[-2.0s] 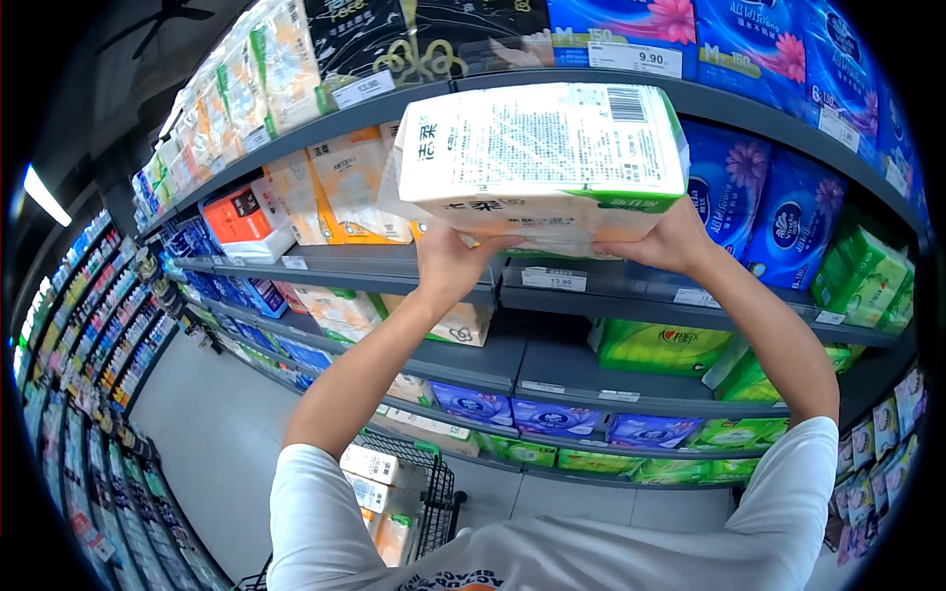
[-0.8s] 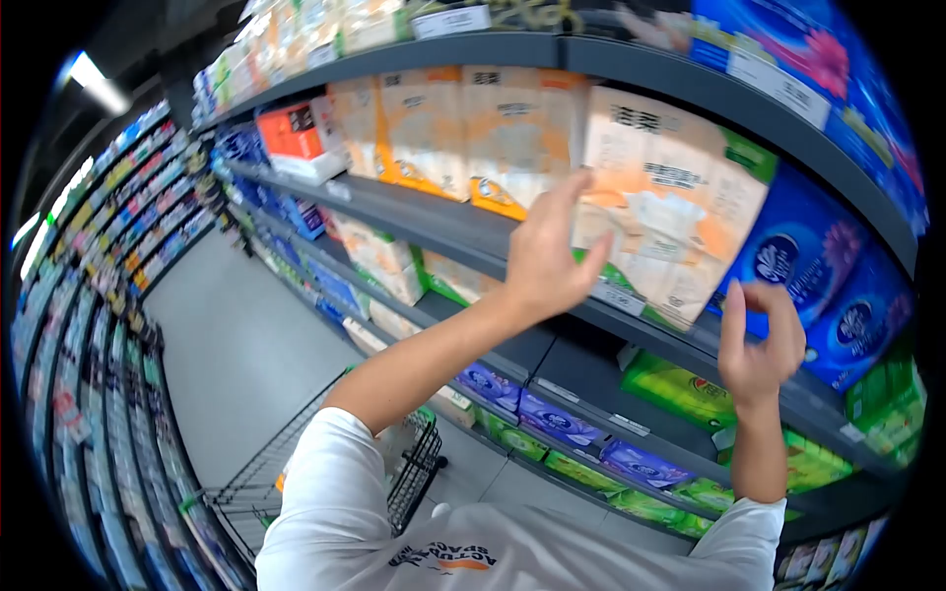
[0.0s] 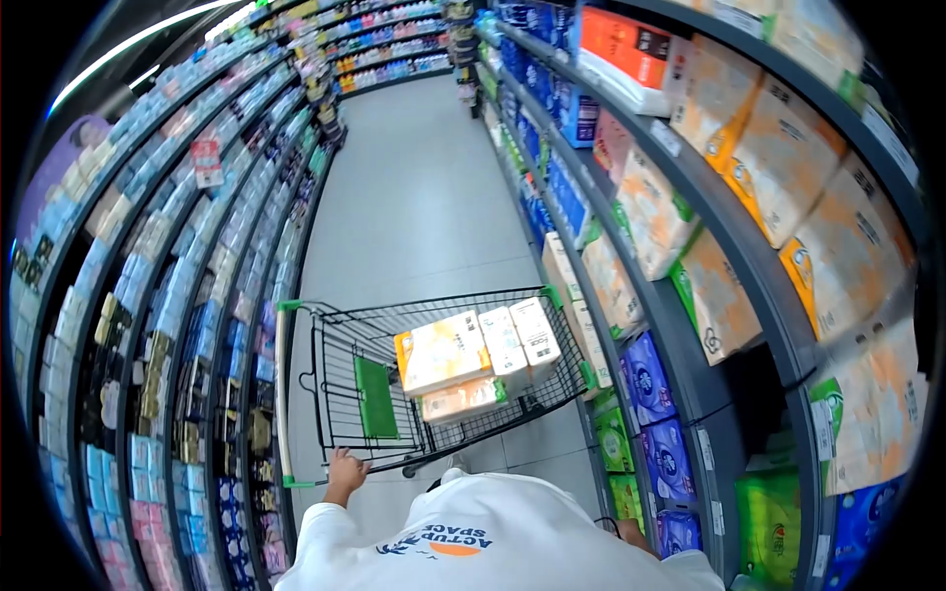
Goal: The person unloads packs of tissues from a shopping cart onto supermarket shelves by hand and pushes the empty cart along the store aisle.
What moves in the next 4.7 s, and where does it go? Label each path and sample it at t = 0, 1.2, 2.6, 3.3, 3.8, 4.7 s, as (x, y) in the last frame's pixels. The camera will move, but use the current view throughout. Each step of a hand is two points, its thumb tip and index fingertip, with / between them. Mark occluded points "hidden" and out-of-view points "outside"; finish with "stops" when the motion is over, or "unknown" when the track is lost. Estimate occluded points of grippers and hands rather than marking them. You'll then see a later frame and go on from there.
black wire shopping cart with green trim: (429, 381) (384, 373) (414, 311) (426, 336) (428, 325) (565, 262)
cream tissue pack with orange corners: (442, 352) (409, 351) (434, 314) (437, 315) (438, 314) (436, 237)
cream tissue pack with orange corners: (503, 343) (457, 355) (491, 305) (502, 314) (500, 315) (502, 298)
cream tissue pack with orange corners: (535, 332) (506, 361) (523, 300) (535, 306) (533, 307) (534, 285)
cream tissue 8-pack with green corners: (461, 399) (407, 392) (449, 351) (447, 362) (454, 358) (478, 311)
left hand: (370, 459)/(359, 458) (307, 422)/(306, 425) (434, 399)/(431, 398) (415, 328)/(414, 333) (416, 329)/(416, 334) (421, 264)/(396, 245)
right hand: (606, 524)/(603, 526) (509, 444)/(512, 452) (552, 363)/(552, 381) (545, 372)/(544, 385) (545, 377)/(542, 388) (455, 305)/(448, 332)

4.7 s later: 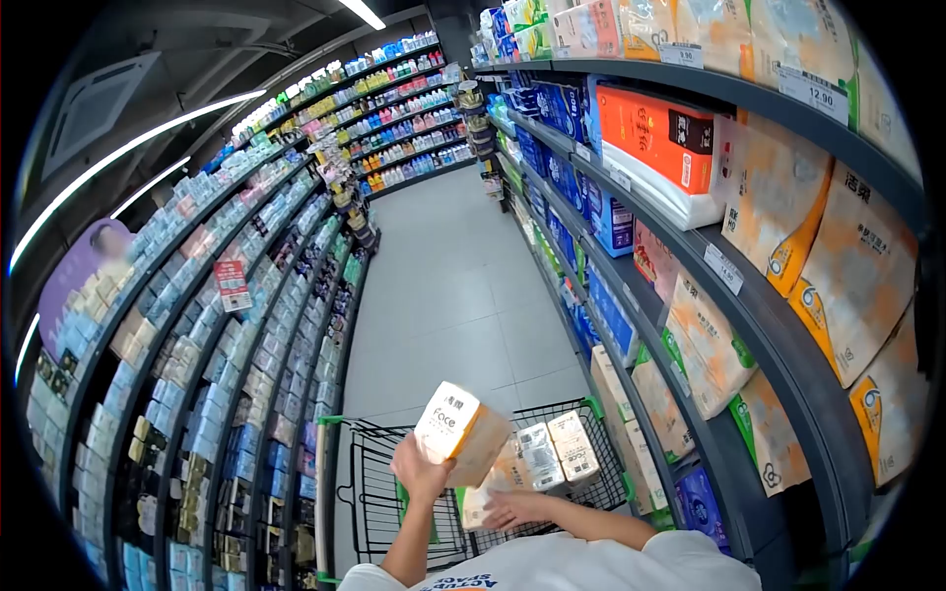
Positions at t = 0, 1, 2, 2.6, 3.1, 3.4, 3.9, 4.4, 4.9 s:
cream tissue pack with orange corners: (463, 434) (584, 304) (882, 339) hidden hidden hidden hidden hidden hidden
left hand: (450, 461)/(421, 442) (568, 394)/(557, 352) (829, 403)/(846, 359) (878, 436)/(892, 377) (883, 449)/(901, 378) (890, 439)/(902, 363) (870, 431)/(890, 355) (589, 395)/(579, 376) (420, 562)/(420, 567)
right hand: (492, 490)/(487, 508) (640, 389)/(682, 298) unknown

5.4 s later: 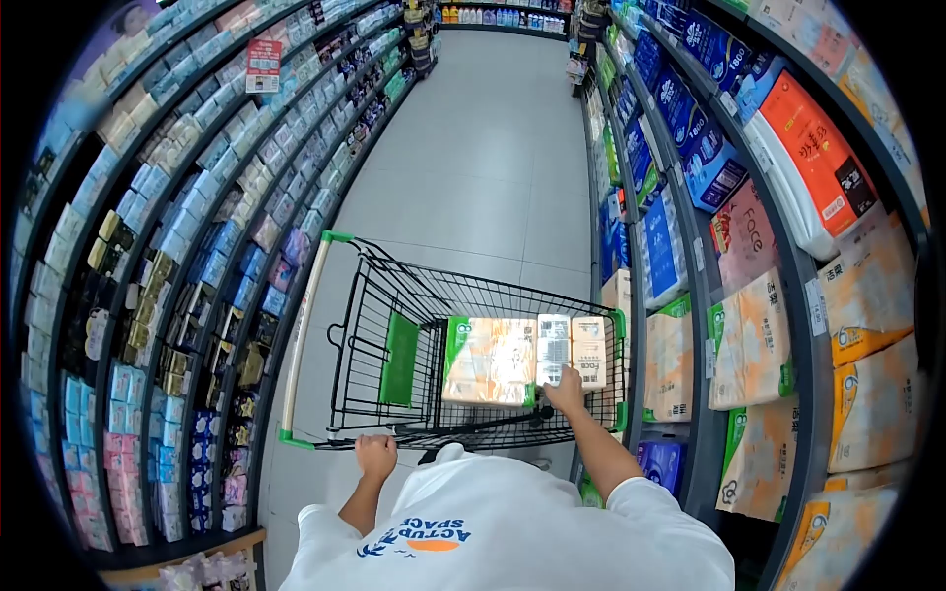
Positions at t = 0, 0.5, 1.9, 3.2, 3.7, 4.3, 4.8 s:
cream tissue pack with orange corners: (553, 349) (552, 353) (582, 288) (640, 210) (703, 273) (883, 316) (872, 387)
left hand: (390, 439)/(386, 442) (389, 441)/(386, 439) (489, 279)/(524, 254) (543, 180)/(531, 149) (717, 284)/(710, 231) (880, 354)/(885, 309) (895, 393)/(904, 364)
right hand: (547, 385)/(565, 366) (533, 375)/(573, 353) (749, 264)/(710, 243) (750, 296)/(727, 258) (779, 354)/(803, 312) unknown

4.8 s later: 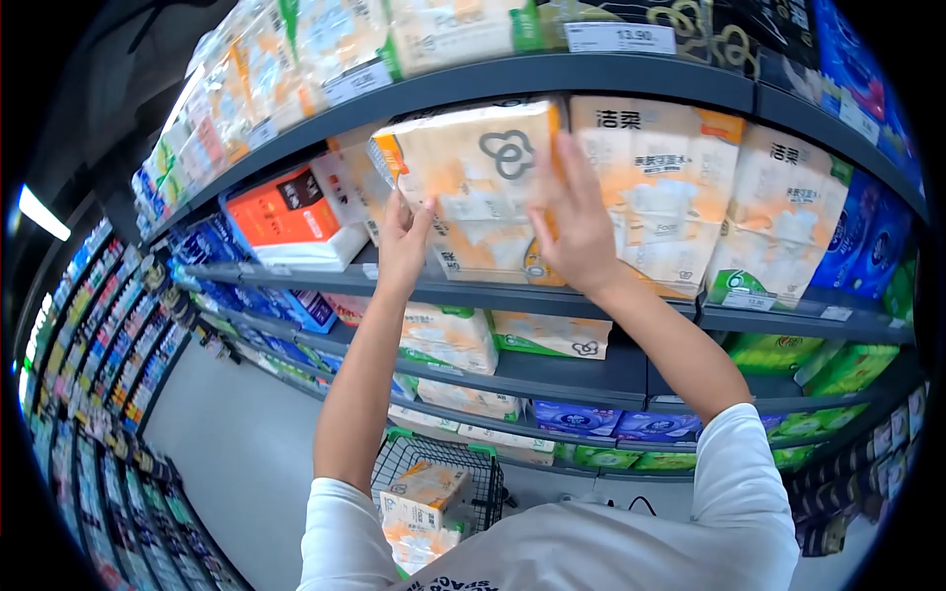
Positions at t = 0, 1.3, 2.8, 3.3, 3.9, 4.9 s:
black wire shopping cart with green trim: (432, 499) (401, 560) (419, 583) (371, 570) (325, 544) (305, 434)
cream tissue pack with orange corners: (476, 192) (450, 205) stops
cream tissue pack with orange corners: (424, 491) (424, 491) (415, 519) (350, 511) (276, 421) (325, 282)
cream tissue 8-pack with green corners: (418, 544) (418, 544) (418, 544) (418, 544) (332, 512) (304, 467)
left hand: (432, 200)/(417, 178) (451, 562)/(447, 568) outside outside (354, 560)/(355, 569) (300, 319)/(295, 281)
right hand: (532, 214)/(546, 159) (512, 466)/(504, 451) (433, 511)/(429, 523) (384, 506)/(383, 509) (314, 412)/(309, 383) (363, 304)/(388, 247)

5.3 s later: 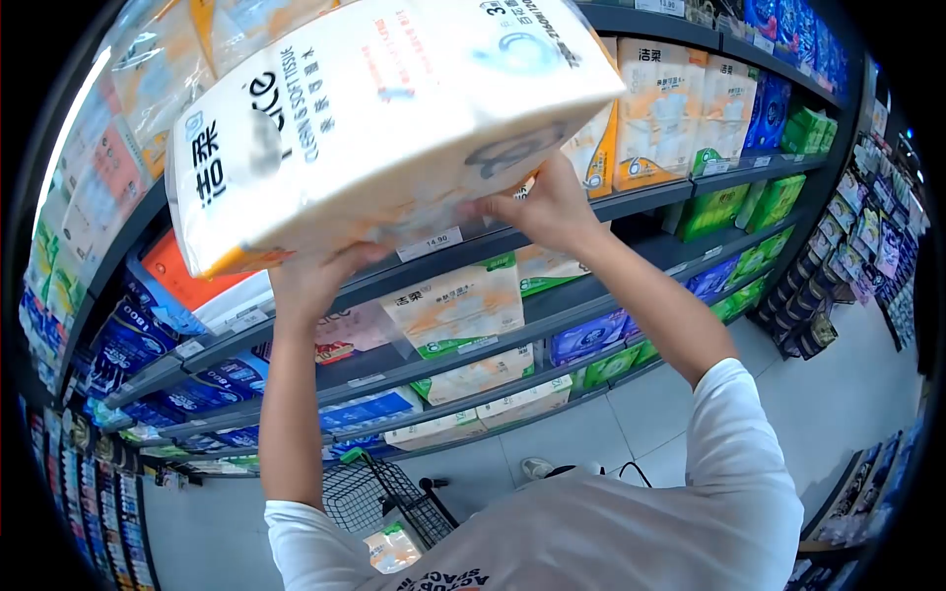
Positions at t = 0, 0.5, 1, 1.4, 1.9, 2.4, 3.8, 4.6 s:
black wire shopping cart with green trim: (377, 517) (377, 517) (377, 517) (377, 517) (377, 517) (377, 517) outside outside
cream tissue pack with orange corners: (392, 133) (343, 164) (432, 159) (399, 156) (391, 140) (399, 152) (428, 186) (428, 186)
cream tissue 8-pack with green corners: (392, 550) (392, 550) (392, 550) (392, 550) (392, 550) (392, 550) (383, 573) outside
left hand: (371, 255)/(350, 221) (339, 253)/(315, 225) (366, 244)/(328, 218) (384, 242)/(351, 217) (380, 206)/(367, 195) (372, 184)/(335, 167) outside outside
right hand: (464, 211)/(479, 137) (421, 215)/(419, 123) (456, 207)/(459, 153) (467, 212)/(470, 140) (462, 206)/(494, 124) (435, 173)/(472, 124) (528, 404)/(531, 405) (535, 420)/(533, 415)

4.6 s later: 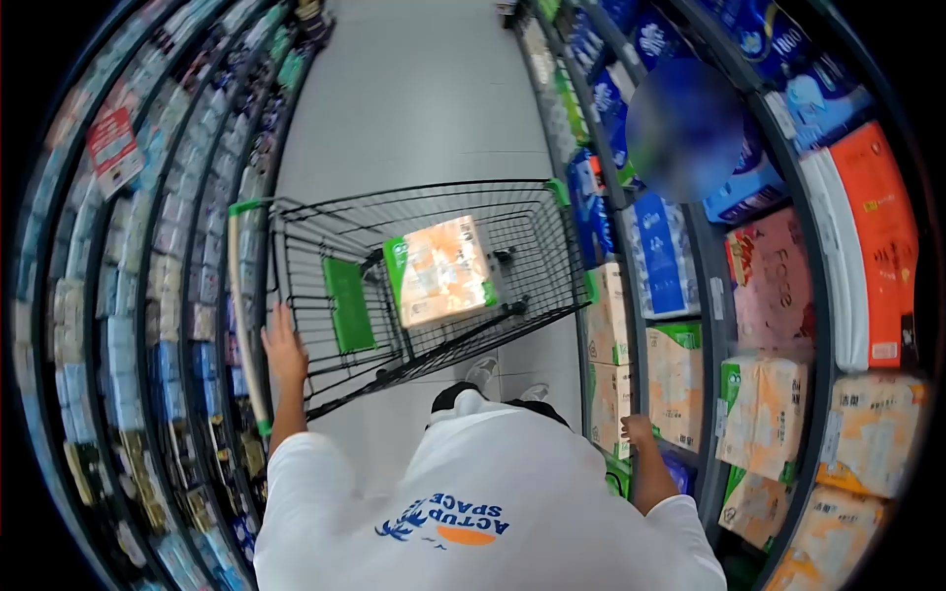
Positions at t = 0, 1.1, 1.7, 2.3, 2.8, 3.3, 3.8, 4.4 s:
black wire shopping cart with green trim: (414, 284) (454, 430) (498, 504) (472, 569) outside (515, 568) (518, 555) (489, 530)
cream tissue 8-pack with green corners: (439, 272) (461, 401) (499, 470) (493, 539) (507, 566) (518, 521) (530, 534) (496, 492)
left hand: (293, 339)/(284, 305) (349, 475)/(342, 465) (415, 528)/(415, 516) (432, 567)/(433, 559) outside/(438, 590) outside (491, 573)/(483, 570) (464, 520)/(469, 514)
right hand: (614, 428)/(616, 426) (582, 525)/(582, 528) (575, 527)/(575, 527) (605, 566)/(605, 565) (577, 564)/(579, 557) (590, 549)/(589, 543) (573, 531)/(572, 521) (535, 507)/(548, 480)

